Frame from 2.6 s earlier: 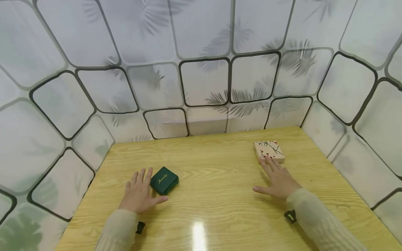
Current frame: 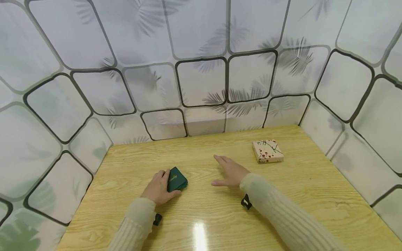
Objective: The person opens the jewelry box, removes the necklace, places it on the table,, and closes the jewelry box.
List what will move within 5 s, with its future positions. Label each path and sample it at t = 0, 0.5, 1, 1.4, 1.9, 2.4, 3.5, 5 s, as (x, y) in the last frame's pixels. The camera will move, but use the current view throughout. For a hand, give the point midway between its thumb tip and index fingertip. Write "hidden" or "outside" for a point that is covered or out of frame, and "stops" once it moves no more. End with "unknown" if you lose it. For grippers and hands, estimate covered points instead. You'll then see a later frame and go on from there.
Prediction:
green jewelry box lid with gold lettering: (176, 178) (182, 178) (191, 179) (197, 179) (204, 180) (209, 180) stops
green jewelry box base with black lining: (177, 183) (183, 183) (192, 183) (199, 183) (205, 184) (210, 184) (210, 185) (211, 187)
left hand: (175, 179) (180, 179) (190, 179) (197, 180) (203, 180) (207, 180) (205, 181) (208, 184)
right hand: (212, 168) (206, 171) (204, 172) (205, 173) (207, 175) (210, 178) (213, 181) (214, 185)

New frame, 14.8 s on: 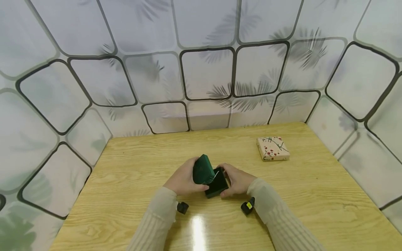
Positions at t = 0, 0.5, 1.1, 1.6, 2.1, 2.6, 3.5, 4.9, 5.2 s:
green jewelry box lid with gold lettering: (203, 170) (192, 164) (184, 166) (175, 165) (159, 169) (154, 172) (155, 173) (151, 176) (151, 176)
left hand: (204, 171) (192, 164) (183, 166) (174, 166) (159, 171) (153, 174) (156, 172) (206, 180) (210, 182)

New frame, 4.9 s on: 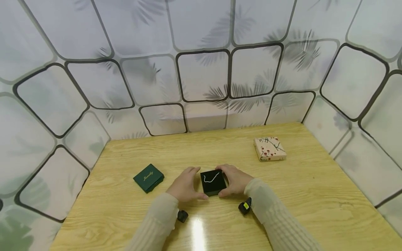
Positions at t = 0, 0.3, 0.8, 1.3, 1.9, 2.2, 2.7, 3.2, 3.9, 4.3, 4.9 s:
right hand: (216, 181) (216, 181) (216, 182) (216, 181) (217, 182) (215, 178) (211, 172) (216, 173) (216, 177) (215, 178) (215, 174)

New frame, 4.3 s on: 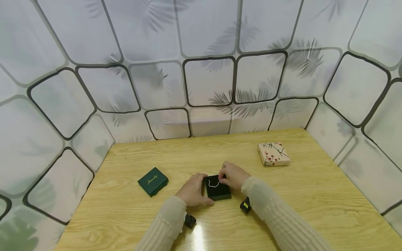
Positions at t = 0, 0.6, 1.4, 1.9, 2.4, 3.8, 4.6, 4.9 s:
silver necklace: (214, 184) (214, 183) (215, 182) (215, 182) (214, 181) (217, 178) stops
left hand: (211, 187) (211, 187) (211, 187) (211, 188) (210, 187) (217, 180) (217, 177) (218, 175)

